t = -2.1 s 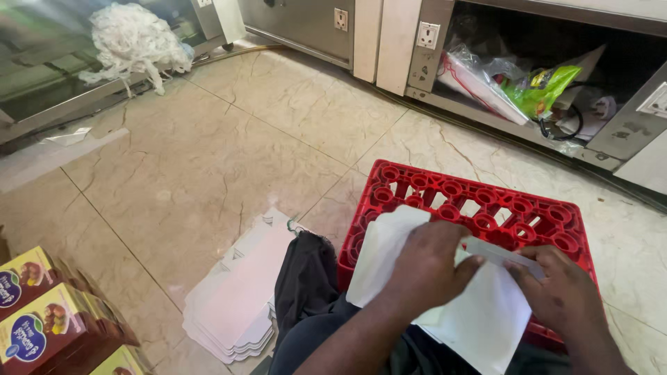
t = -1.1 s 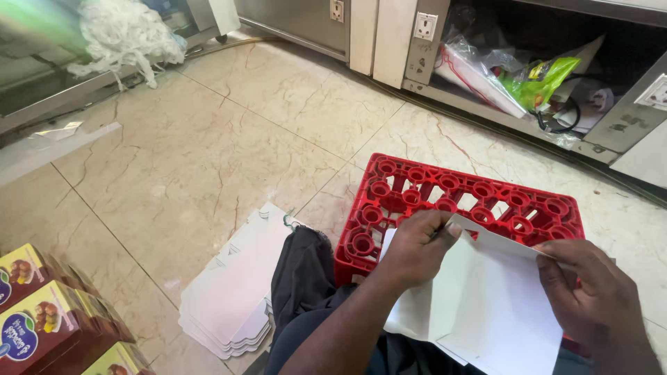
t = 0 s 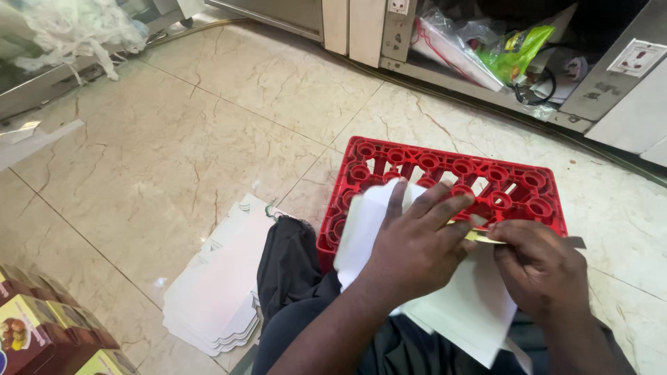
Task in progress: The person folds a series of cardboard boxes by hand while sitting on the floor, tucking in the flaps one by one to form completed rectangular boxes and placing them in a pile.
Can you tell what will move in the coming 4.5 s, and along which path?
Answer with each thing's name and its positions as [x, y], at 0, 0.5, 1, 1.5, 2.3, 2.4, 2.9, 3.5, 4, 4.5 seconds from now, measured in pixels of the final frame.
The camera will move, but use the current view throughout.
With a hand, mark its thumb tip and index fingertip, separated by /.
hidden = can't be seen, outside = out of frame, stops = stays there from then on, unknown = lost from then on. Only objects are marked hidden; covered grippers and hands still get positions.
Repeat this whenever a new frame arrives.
yellow and maroon cardboard sweet box: [448, 281] [441, 169] [486, 176] [541, 171] [507, 182] [506, 183] [515, 185] [510, 172] [539, 172] [504, 212]
left hand: [475, 245]/[473, 219] [483, 248]/[474, 221] [461, 244]/[475, 223] [462, 249]/[472, 219] [453, 235]/[449, 223] [452, 236]/[452, 224] [449, 239]/[451, 223] [467, 247]/[456, 220] [410, 192]/[413, 187] [453, 242]/[424, 181]
right hand: [497, 244]/[496, 232] [515, 244]/[505, 220] [500, 225]/[491, 209] [576, 212]/[549, 204] [491, 228]/[492, 208] [491, 227]/[494, 207] [488, 230]/[496, 209] [483, 233]/[484, 227] [596, 224]/[595, 202] [570, 224]/[549, 215]

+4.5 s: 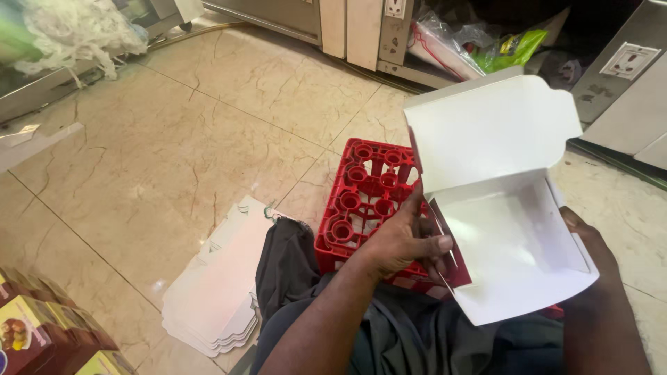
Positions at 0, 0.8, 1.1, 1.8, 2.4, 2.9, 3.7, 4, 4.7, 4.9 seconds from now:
yellow and maroon cardboard sweet box: [500, 214] [432, 170] [443, 170] [442, 173] [432, 192] [446, 191] [463, 199] [466, 195] [455, 196] [448, 196]
left hand: [449, 243]/[421, 183] [422, 204]/[394, 181] [438, 214]/[406, 185] [444, 224]/[402, 186] [425, 203]/[397, 192] [441, 215]/[406, 191] [452, 227]/[409, 182] [464, 237]/[449, 193] [433, 208]/[425, 206] [426, 216]/[418, 184]
right hand: [566, 225]/[546, 217] [458, 251]/[470, 238] [477, 233]/[488, 232] [465, 239]/[475, 233] [457, 247]/[468, 227] [475, 223]/[505, 203] [472, 230]/[522, 198] [474, 241]/[523, 198] [451, 258]/[470, 211] [452, 259]/[468, 215]

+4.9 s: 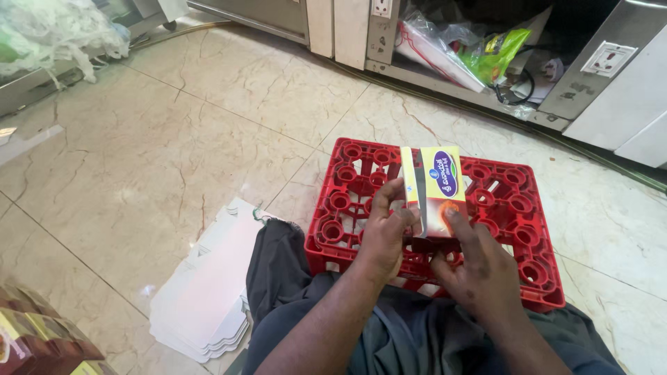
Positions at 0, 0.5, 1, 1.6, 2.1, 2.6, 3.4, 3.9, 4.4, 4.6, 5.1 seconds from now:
yellow and maroon cardboard sweet box: [434, 193] [454, 195] [475, 191] [443, 216] [442, 222] [449, 225] [465, 225] [461, 217] [454, 213] stops
left hand: [412, 213]/[405, 181] [445, 237]/[443, 197] [482, 270]/[485, 225] [421, 212]/[386, 179] [428, 228]/[404, 178] [432, 251]/[408, 176] [436, 237]/[430, 237] [432, 232]/[429, 228] [444, 232]/[404, 184] [457, 250]/[408, 177] [440, 247]/[408, 187]
right hand: [438, 255]/[452, 211] [465, 239]/[494, 189] [478, 245]/[476, 198] [441, 250]/[469, 202] [438, 255]/[450, 208] [449, 269]/[444, 229] [472, 261]/[484, 210] [467, 242]/[497, 204] [455, 238]/[483, 212] [453, 245]/[481, 213] [459, 246]/[472, 214]

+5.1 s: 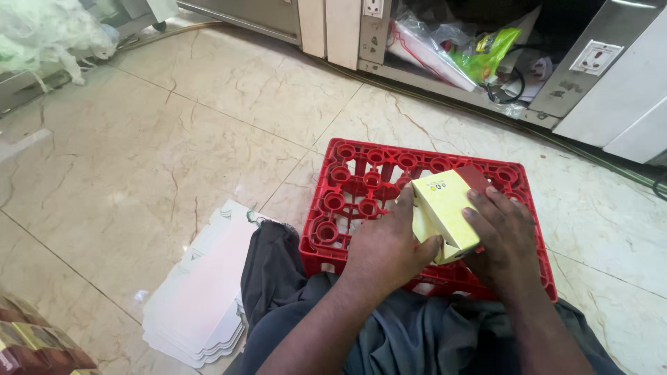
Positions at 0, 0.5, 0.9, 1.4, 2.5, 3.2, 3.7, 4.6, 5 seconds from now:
yellow and maroon cardboard sweet box: [446, 211] [443, 215] [443, 208] [441, 215] [455, 226] [454, 235] [456, 236] [461, 235] [431, 219]
left hand: [434, 245]/[402, 185] [438, 246]/[410, 215] [425, 231]/[405, 206] [425, 235]/[408, 209] [443, 257]/[422, 217] [427, 259]/[423, 222] [437, 240]/[421, 219] [448, 246]/[430, 227] [443, 239]/[413, 178]
right hand: [453, 243]/[465, 211] [455, 248]/[466, 211] [449, 242]/[461, 208] [448, 248]/[454, 216] [467, 264]/[475, 213] [472, 270]/[474, 218] [471, 268]/[476, 219] [495, 231]/[486, 193] [433, 260]/[476, 193]

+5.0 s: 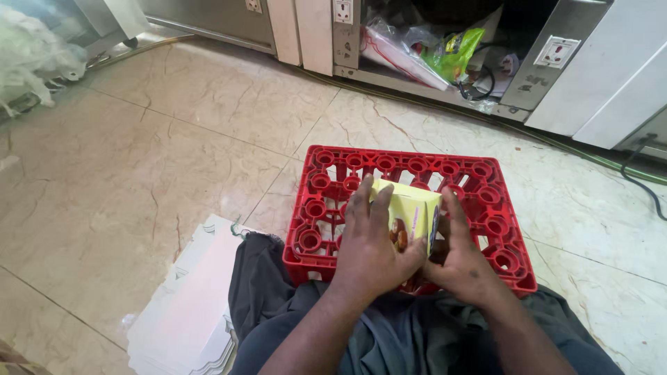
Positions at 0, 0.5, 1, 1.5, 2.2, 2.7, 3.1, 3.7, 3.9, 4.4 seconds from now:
yellow and maroon cardboard sweet box: [409, 221] [418, 194] [413, 199] [422, 199] [446, 220] [419, 207] [425, 210] [435, 199] [410, 209] [421, 201]
left hand: [421, 240]/[387, 182] [385, 209]/[366, 181] [391, 225]/[397, 197] [408, 242]/[396, 188] [438, 276]/[436, 231] [428, 235]/[385, 185] [409, 234]/[401, 189] [405, 215]/[388, 200] [380, 197]/[363, 181] [404, 230]/[413, 198]
right hand: [415, 261]/[451, 191] [427, 250]/[463, 204] [413, 253]/[432, 223] [405, 265]/[455, 219] [494, 196]/[466, 186] [427, 233]/[458, 185] [440, 234]/[472, 182] [450, 229]/[496, 190] [422, 256]/[461, 224] [427, 246]/[453, 194]

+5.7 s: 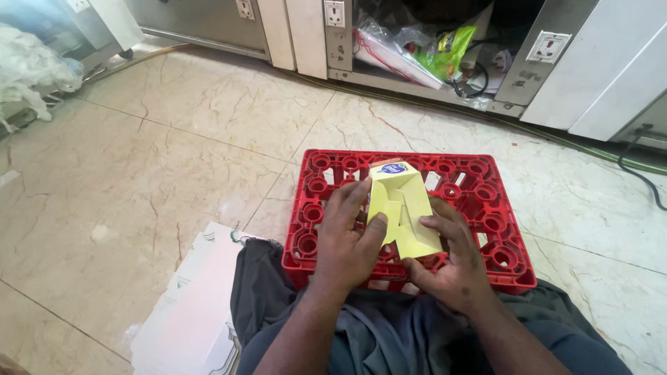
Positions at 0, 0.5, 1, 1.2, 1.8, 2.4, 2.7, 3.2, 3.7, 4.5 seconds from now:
yellow and maroon cardboard sweet box: [402, 210] [401, 212] [441, 215] [439, 211] [410, 223] [411, 256] [411, 257] [413, 250] [411, 246] outside
left hand: [381, 217]/[368, 180] [400, 219]/[372, 196] [413, 268]/[404, 217] [417, 240]/[404, 209] [405, 219]/[393, 194] [391, 226]/[387, 221] [382, 215]/[374, 214] [376, 201]/[380, 205] [380, 240]/[367, 211] outside
right hand: [407, 263]/[425, 218] [396, 273]/[430, 218] [491, 193]/[454, 185] [510, 200]/[465, 182] [405, 255]/[429, 196] [436, 221]/[430, 205] [439, 219]/[429, 213] [466, 199]/[430, 205] [469, 202]/[443, 204] [390, 228]/[394, 221]

